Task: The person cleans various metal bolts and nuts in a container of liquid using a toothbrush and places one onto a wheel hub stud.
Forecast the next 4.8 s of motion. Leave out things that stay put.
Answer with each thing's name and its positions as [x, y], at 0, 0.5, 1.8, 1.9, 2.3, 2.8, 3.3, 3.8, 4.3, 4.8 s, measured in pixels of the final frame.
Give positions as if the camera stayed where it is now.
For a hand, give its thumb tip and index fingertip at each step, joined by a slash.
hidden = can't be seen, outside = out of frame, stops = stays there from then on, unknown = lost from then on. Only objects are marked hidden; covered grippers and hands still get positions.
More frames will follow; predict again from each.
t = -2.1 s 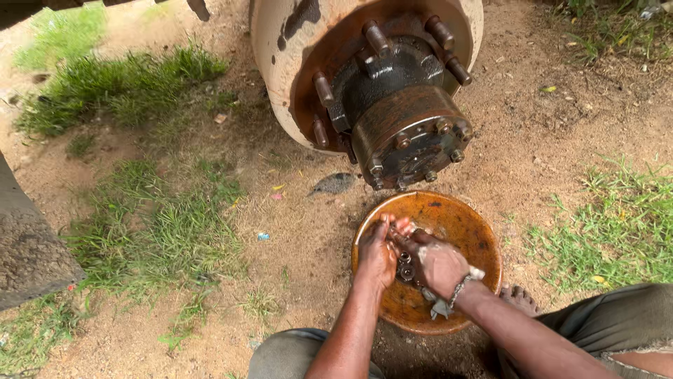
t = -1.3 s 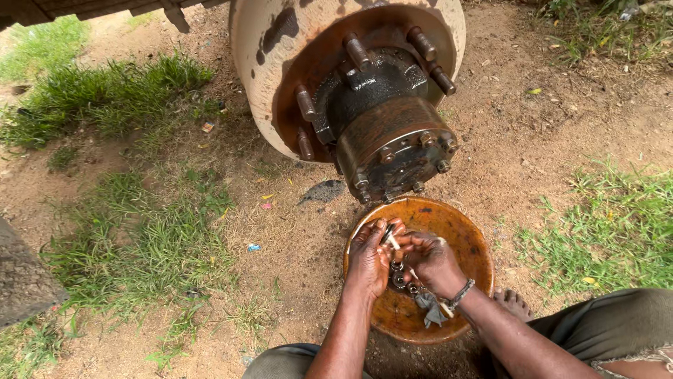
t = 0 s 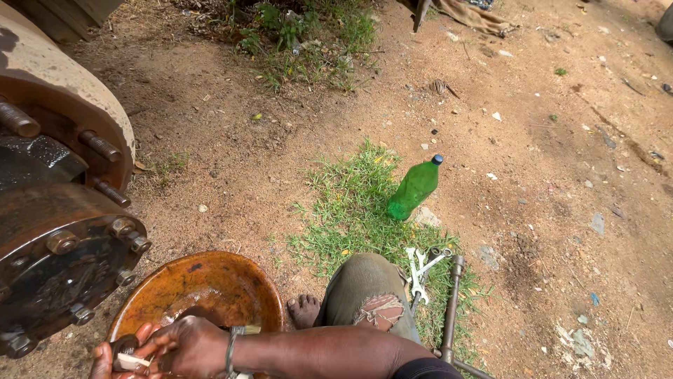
white toothbrush: [168, 368] [198, 338] [202, 329] [197, 335] [202, 366] [204, 339] [200, 341] [209, 348] [213, 332] [213, 333]
large dark flanged lug nut: [124, 346] [137, 362] [141, 362] [143, 361] [158, 370] [149, 364] [156, 363] [175, 354] [171, 342] [176, 342]
left hand: [102, 339]/[150, 318] [109, 363]/[138, 346] [160, 353]/[141, 345] [160, 357]/[143, 345] [167, 363]/[157, 346] [169, 356]/[151, 348] [169, 359]/[158, 352] [177, 359]/[162, 345] [177, 365]/[156, 337] [172, 361]/[159, 338]
right hand: [175, 354]/[155, 340] [211, 351]/[181, 335] [192, 329]/[182, 324] [187, 341]/[173, 335] [196, 352]/[180, 358] [187, 350]/[187, 338] [185, 359]/[174, 344] [188, 367]/[175, 363] [190, 350]/[179, 329] [180, 337]/[191, 346]

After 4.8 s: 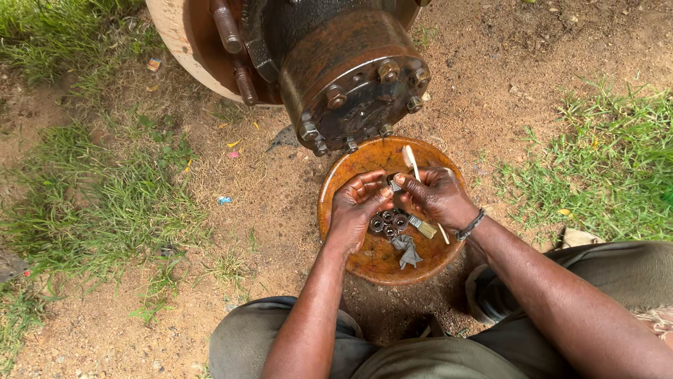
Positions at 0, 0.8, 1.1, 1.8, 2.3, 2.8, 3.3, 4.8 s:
white toothbrush: [424, 193] [421, 192] [423, 190] [424, 188] [427, 190] [427, 193] [431, 188] [400, 199]
large dark flanged lug nut: [394, 183] [389, 184] [389, 183] [394, 177] [388, 176] [387, 187] [391, 178] [339, 182]
left hand: [390, 195]/[383, 173] [377, 184]/[378, 179] [382, 186]/[379, 171] [389, 194]/[380, 165] [389, 195]/[380, 163] [386, 189]/[379, 169] [392, 196]/[383, 169] [330, 169]/[335, 166]
right hand: [399, 181]/[401, 193] [395, 199]/[390, 182] [395, 197]/[394, 183] [399, 195]/[394, 171] [399, 188]/[396, 177] [400, 190]/[398, 181] [407, 180]/[404, 174] [401, 195]/[389, 185]

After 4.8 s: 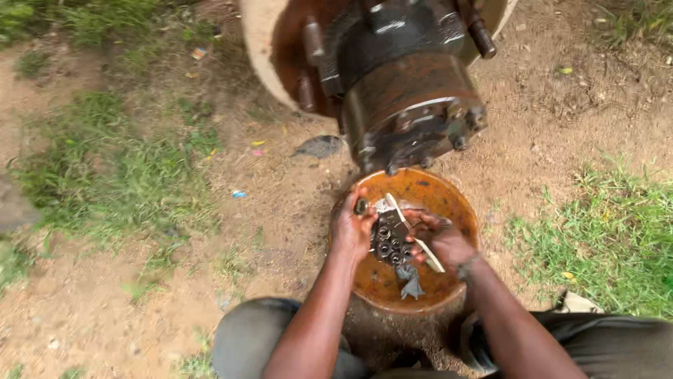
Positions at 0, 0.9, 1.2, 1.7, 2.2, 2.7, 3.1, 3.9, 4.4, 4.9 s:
white toothbrush: [413, 234] [414, 277] [415, 272] [409, 263] [414, 279] [429, 271] [420, 253] [400, 255] [404, 263] [389, 248]
large dark flanged lug nut: [361, 206] [382, 230] [392, 225] [384, 229] [382, 233] [392, 217] [378, 219] [362, 221] stops
left hand: [355, 193]/[359, 190] [384, 217]/[393, 208] [392, 224]/[397, 210] [382, 216]/[390, 206] [393, 218]/[387, 209] [392, 222]/[393, 204] [367, 201]/[385, 208] [333, 201]/[363, 211] [318, 200]/[358, 203] [323, 208]/[359, 208]
right hand: [416, 231]/[405, 218] [405, 269]/[389, 241] [412, 256]/[403, 241] [409, 258]/[401, 252] [401, 269]/[391, 250] [411, 254]/[401, 239] [423, 257]/[413, 239] [412, 261]/[394, 241] [403, 264]/[390, 240] [393, 264]/[382, 239]

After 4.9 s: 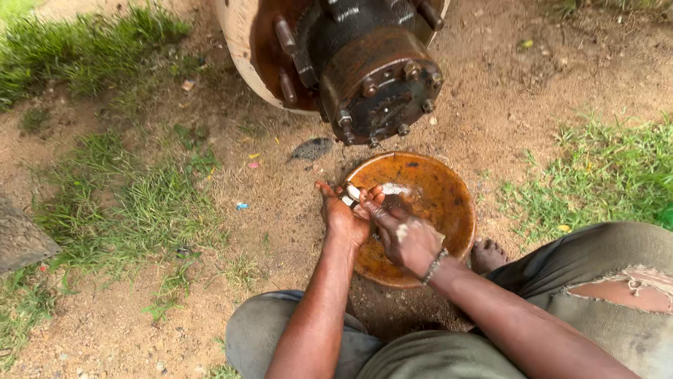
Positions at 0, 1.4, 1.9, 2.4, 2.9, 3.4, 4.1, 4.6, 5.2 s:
white toothbrush: [380, 217] [390, 232] [413, 214] [422, 215] [430, 203] [432, 203] [429, 207] [433, 201] [438, 195]
large dark flanged lug nut: [349, 198] [350, 192] [365, 193] [392, 210] [403, 195] [402, 198] [403, 197] [402, 194] [409, 190]
left hand: [316, 191]/[349, 187] [330, 178]/[344, 181] [358, 179]/[366, 173] [389, 191]/[396, 181] [397, 199]/[396, 192] [393, 199]/[396, 196] [395, 201]/[398, 192] [395, 194]/[399, 195] [404, 202]/[399, 198]
right hand: [386, 231]/[373, 210] [387, 240]/[372, 214] [409, 214]/[402, 201] [406, 222]/[395, 197] [414, 208]/[406, 184] [410, 207]/[408, 198] [405, 201]/[403, 203] [408, 207]/[406, 195] [422, 202]/[413, 181]

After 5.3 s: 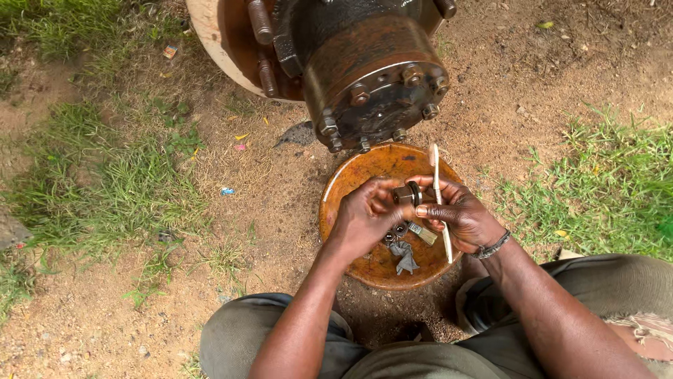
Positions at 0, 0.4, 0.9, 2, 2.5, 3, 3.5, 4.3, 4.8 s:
right hand: [423, 210]/[414, 183] [423, 211]/[414, 185] [418, 213]/[411, 187] [415, 195]/[415, 207] [414, 192]/[409, 206] [419, 197]/[408, 198] [411, 201]/[405, 210] [420, 197]/[413, 205] [416, 201]/[408, 204]

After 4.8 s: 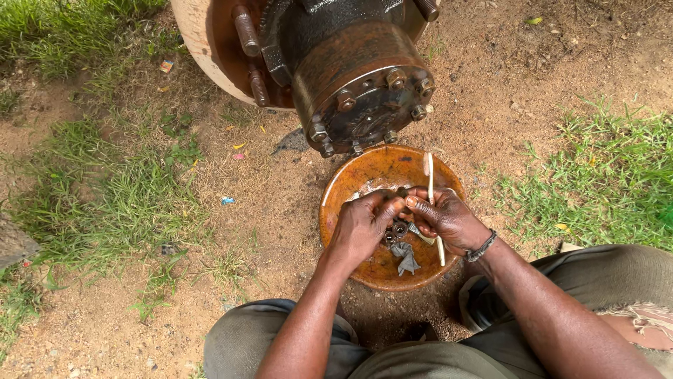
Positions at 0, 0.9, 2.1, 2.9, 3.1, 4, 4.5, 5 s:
white toothbrush: [434, 208] [431, 218] [405, 200] [411, 209] [409, 216] [402, 222] [413, 222] [387, 220]
large dark flanged lug nut: [401, 198] [363, 196] [360, 200] [365, 199] [364, 197] [366, 200] [371, 183] [375, 187]
left hand: [402, 207]/[397, 204] [380, 200]/[371, 184] [367, 214]/[360, 190] [370, 216]/[364, 184] [367, 204]/[367, 181] [374, 210]/[375, 185] [367, 185]/[372, 179] [364, 179]/[381, 187]
right hand: [411, 201]/[404, 204] [422, 214]/[419, 211] [411, 204]/[393, 193] [424, 212]/[406, 205] [426, 218]/[402, 208] [410, 229]/[397, 214] [413, 237]/[388, 195] [398, 240]/[396, 236]

